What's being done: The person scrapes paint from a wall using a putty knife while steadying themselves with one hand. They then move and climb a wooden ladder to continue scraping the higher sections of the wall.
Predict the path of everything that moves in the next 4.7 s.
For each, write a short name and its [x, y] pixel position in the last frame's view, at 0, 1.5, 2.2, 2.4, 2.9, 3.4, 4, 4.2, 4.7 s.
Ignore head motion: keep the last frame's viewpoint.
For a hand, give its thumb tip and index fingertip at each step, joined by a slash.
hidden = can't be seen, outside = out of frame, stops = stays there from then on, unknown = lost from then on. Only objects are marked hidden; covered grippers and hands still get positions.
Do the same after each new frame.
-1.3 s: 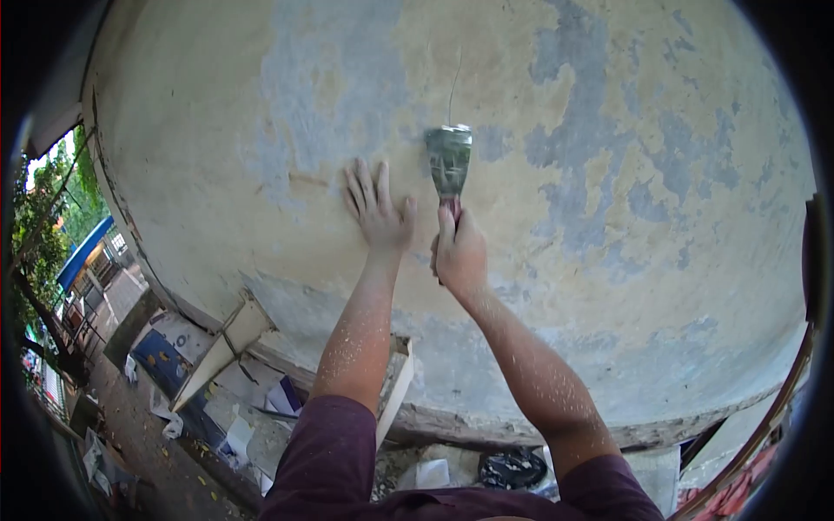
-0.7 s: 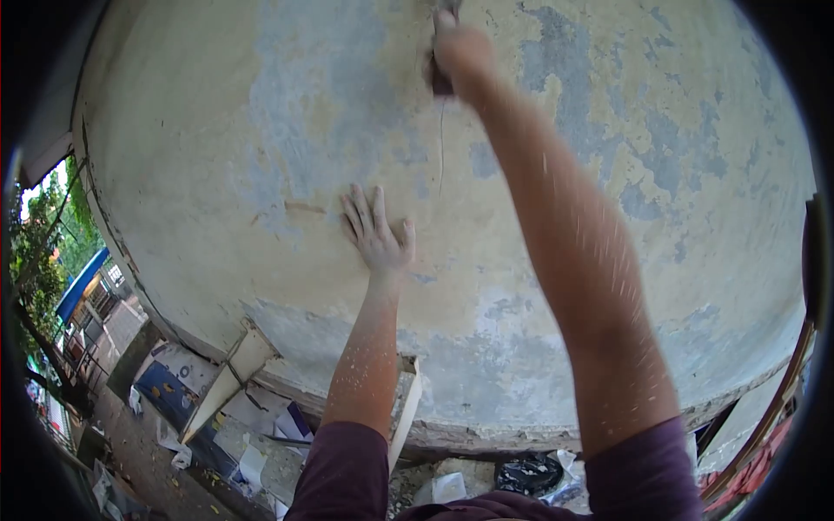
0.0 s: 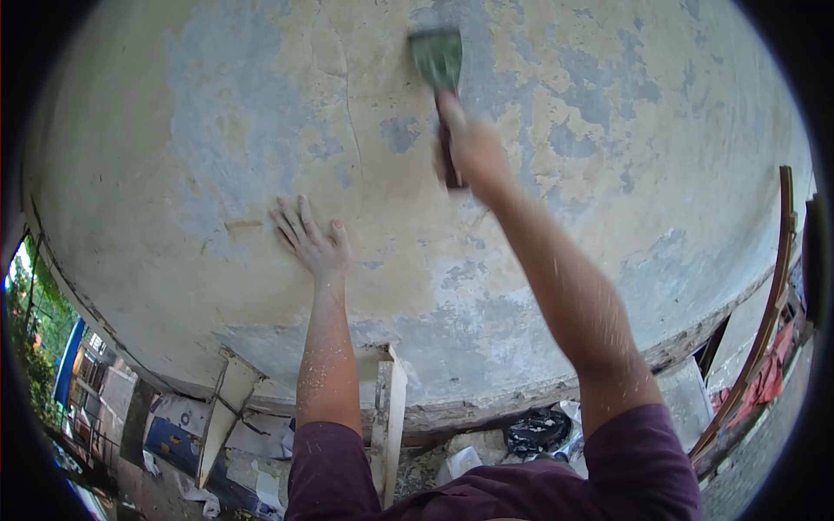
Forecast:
metal putty knife with dark red handle: [444, 89] [419, 161] [355, 148] [315, 163] [324, 119] [332, 89] [353, 213] [309, 143] [323, 136]
right hand: [442, 78]/[439, 115] [420, 177]/[419, 206] [350, 158]/[342, 165] [402, 95]/[414, 89] [487, 97]/[494, 57] [490, 95]/[498, 59] [488, 96]/[495, 58] [488, 92]/[494, 53] [491, 95]/[498, 59]

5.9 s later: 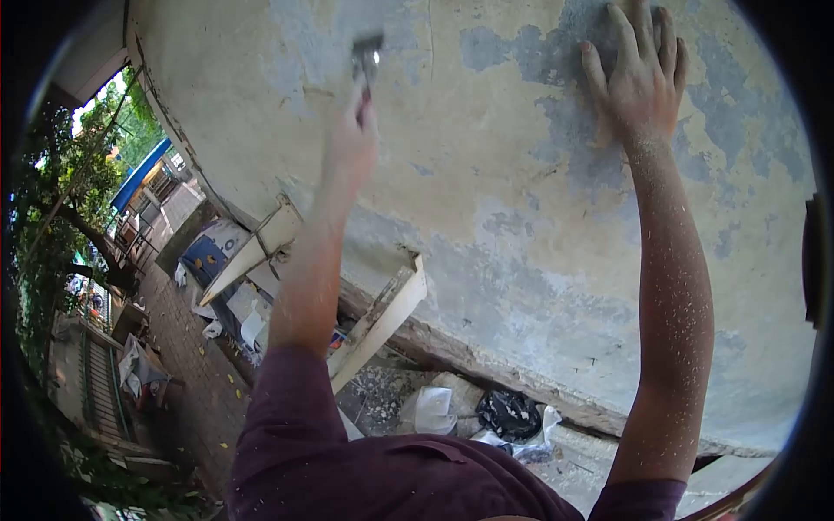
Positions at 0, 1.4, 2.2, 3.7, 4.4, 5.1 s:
metal putty knife with dark red handle: [365, 78] outside [323, 161] [338, 165] [323, 92] [329, 113]
left hand: [373, 107]/[365, 86] [308, 16]/[305, 1] [322, 173]/[319, 153] [342, 179]/[335, 161] [334, 119]/[323, 100] [339, 138]/[331, 117]
right hand: [598, 51]/[627, 12] [577, 40]/outside [567, 40]/outside [590, 42]/[612, 2] [571, 43]/outside [577, 44]/outside

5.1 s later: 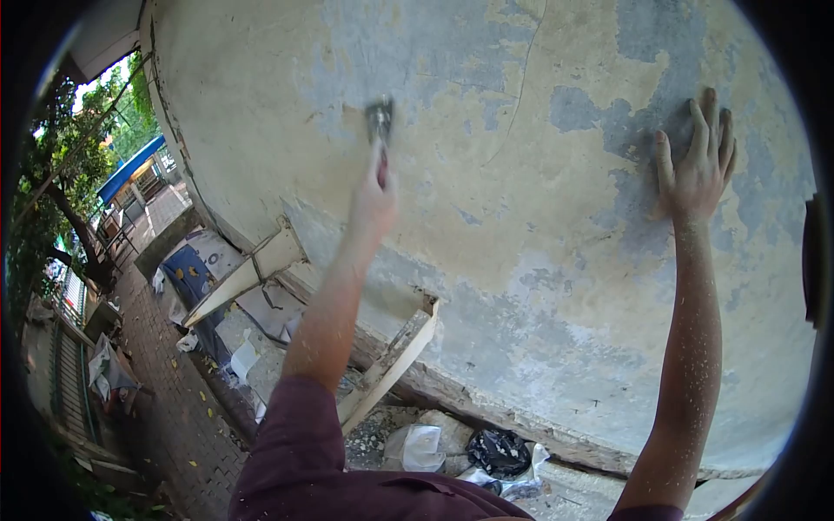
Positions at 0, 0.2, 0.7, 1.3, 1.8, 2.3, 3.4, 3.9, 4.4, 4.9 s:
metal putty knife with dark red handle: [380, 141] [431, 286] [513, 348] [566, 66] [660, 48] [761, 83] outside outside [690, 48] outside
left hand: [390, 171]/[380, 146] [428, 306]/[423, 287] [494, 379]/[494, 364] [394, 369]/[371, 354] [392, 371]/[373, 359] stops
right hand: [662, 129]/[695, 95] [656, 140]/[686, 105] [498, 353]/[492, 346] [564, 73]/[546, 108] [659, 57]/[640, 90] [762, 89]/[748, 116] [701, 24]/[698, 7] [704, 0]/[698, 1] [705, 88]/[696, 54] outside

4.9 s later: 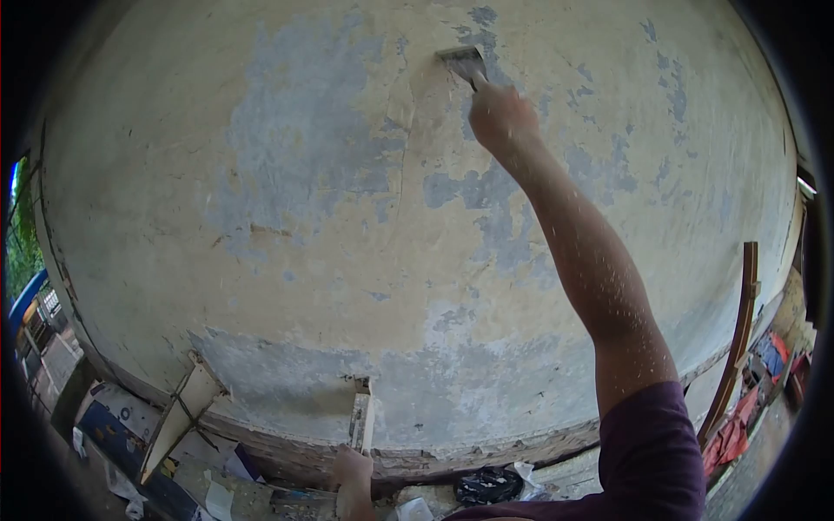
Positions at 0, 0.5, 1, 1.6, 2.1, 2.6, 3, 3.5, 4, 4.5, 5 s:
metal putty knife with dark red handle: [476, 79] [471, 91] [474, 73] [494, 65] [526, 70] [554, 75] [580, 196] [564, 53] [520, 22] [536, 81] [580, 260]
left hand: [365, 451]/[346, 452] [365, 450]/[342, 446] [364, 452]/[342, 445] [418, 153]/[400, 110] unknown
right hand: [480, 79]/[474, 74] [477, 101]/[472, 82] [484, 97]/[477, 84] [500, 84]/[495, 65] unknown

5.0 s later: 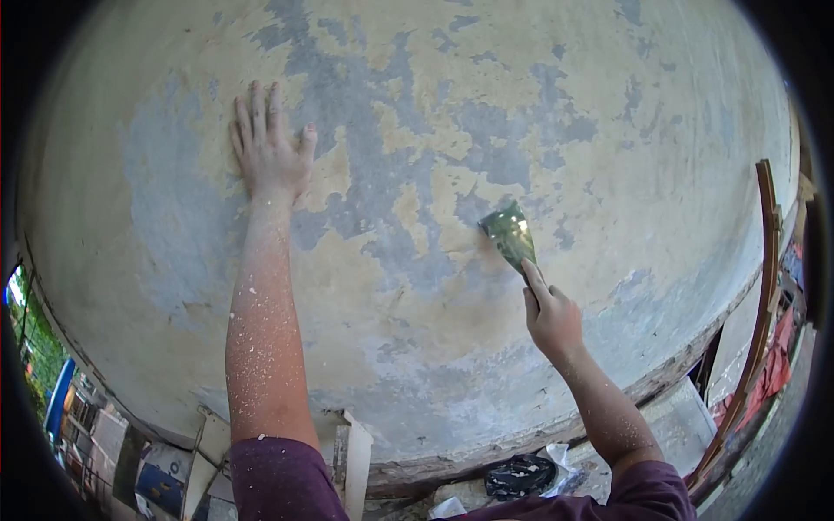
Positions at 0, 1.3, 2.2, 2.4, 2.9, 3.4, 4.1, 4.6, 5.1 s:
metal putty knife with dark red handle: [524, 260] [620, 240] [668, 152] [659, 40] [683, 172] [693, 167] [697, 146] [644, 238] [588, 356]
right hand: [522, 281]/[518, 246] [616, 251]/[619, 225] [669, 169]/[668, 148] [656, 38]/[653, 26] [683, 187]/[684, 170] [692, 184]/[693, 167] [695, 166]/[697, 152] [645, 256]/[650, 235] [583, 366]/[590, 352]

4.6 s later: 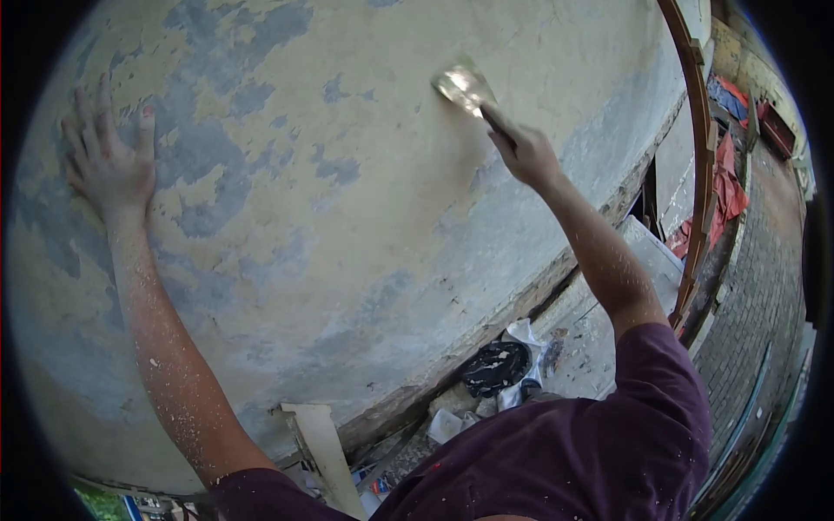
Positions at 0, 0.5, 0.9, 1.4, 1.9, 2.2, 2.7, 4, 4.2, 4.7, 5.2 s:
metal putty knife with dark red handle: [482, 108] [475, 266] [430, 287] [408, 272] [442, 268] [490, 261] [536, 195] [566, 155] [580, 167] [571, 97] [576, 291]
left hand: [156, 107]/[112, 70] [178, 156]/[130, 125] [150, 157]/[118, 124] [149, 154]/[118, 129] [157, 170]/[124, 148] [210, 166]/[153, 139] [238, 159]/[172, 139] [236, 159]/[174, 134] [233, 160]/[170, 138] [237, 162]/[174, 138] [233, 165]/[177, 144]
right hand: [494, 132]/[490, 101] [472, 279]/[475, 260] [430, 283]/[431, 305] [407, 278]/[414, 295] [441, 269]/[447, 291] [480, 252]/[484, 268] [533, 187]/[531, 211] [566, 150]/[566, 171] [578, 163]/[581, 192] [569, 91]/[569, 120] [569, 294]/[575, 301]

